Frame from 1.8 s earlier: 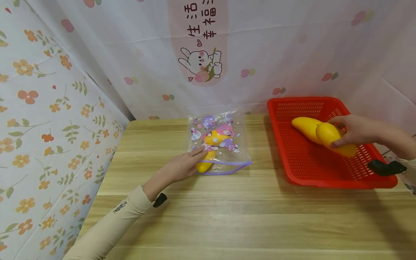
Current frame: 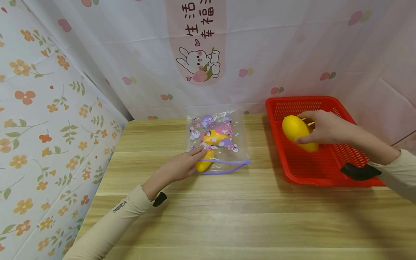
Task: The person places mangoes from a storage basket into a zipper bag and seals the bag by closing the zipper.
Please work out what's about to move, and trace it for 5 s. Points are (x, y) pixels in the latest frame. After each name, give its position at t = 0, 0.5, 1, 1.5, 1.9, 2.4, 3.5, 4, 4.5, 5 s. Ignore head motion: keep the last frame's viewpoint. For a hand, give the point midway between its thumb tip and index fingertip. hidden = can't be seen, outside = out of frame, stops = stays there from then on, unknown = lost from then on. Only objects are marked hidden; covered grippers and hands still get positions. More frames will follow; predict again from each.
yellow mango: (300, 134) (289, 136) (276, 140) (258, 153) (251, 156) (243, 166) (236, 180) (233, 185) (230, 185) (227, 184)
right hand: (298, 132) (287, 134) (274, 138) (256, 150) (248, 153) (242, 164) (236, 176) (232, 182) (229, 182) (226, 179)

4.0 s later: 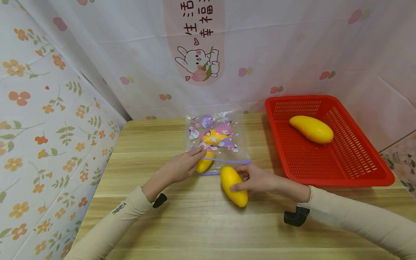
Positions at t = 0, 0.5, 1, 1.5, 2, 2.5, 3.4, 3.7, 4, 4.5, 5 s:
yellow mango: (233, 186) (230, 186) (226, 185) (221, 181) (219, 179) (218, 177) (217, 174) (217, 173) (217, 171) (218, 169) (218, 167)
right hand: (232, 183) (229, 183) (226, 180) (221, 177) (220, 173) (219, 171) stops

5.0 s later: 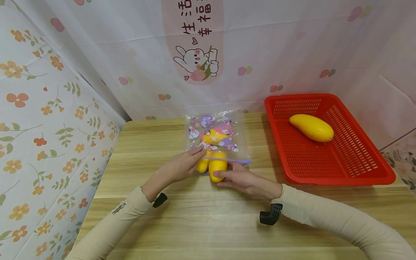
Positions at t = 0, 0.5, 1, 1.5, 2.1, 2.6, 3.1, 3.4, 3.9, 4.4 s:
yellow mango: (218, 167) (218, 166) (218, 167) (218, 165) (219, 164) (220, 159) stops

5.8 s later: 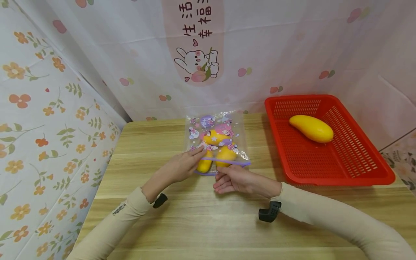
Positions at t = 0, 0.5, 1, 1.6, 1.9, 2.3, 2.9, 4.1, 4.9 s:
right hand: (218, 175) (221, 177) (227, 171) (245, 156) (248, 148) (257, 135) (285, 115) (309, 131) (313, 129)

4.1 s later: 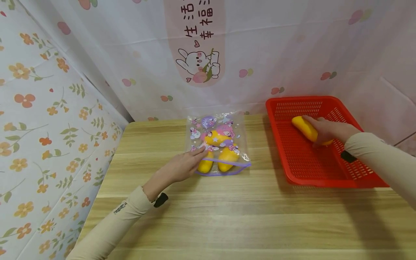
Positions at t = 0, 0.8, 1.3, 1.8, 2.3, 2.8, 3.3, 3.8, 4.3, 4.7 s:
yellow mango: (311, 130) (312, 128) (313, 123) (314, 123) (313, 120) (311, 121) (309, 119) (305, 119) stops
right hand: (310, 132) (315, 130) (320, 125) (321, 127) (322, 124) (321, 124) (320, 122) (317, 123) stops

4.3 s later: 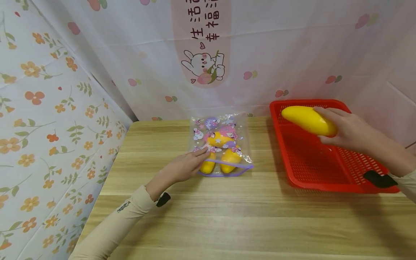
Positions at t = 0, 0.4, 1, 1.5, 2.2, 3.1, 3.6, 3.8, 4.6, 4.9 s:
yellow mango: (309, 121) (307, 120) (303, 119) (295, 121) (282, 130) (264, 143) (260, 149) (259, 151) (251, 160) (246, 169)
right hand: (321, 125) (318, 125) (313, 124) (306, 127) (293, 136) (276, 150) (273, 156) (271, 158) (262, 168) (257, 176)

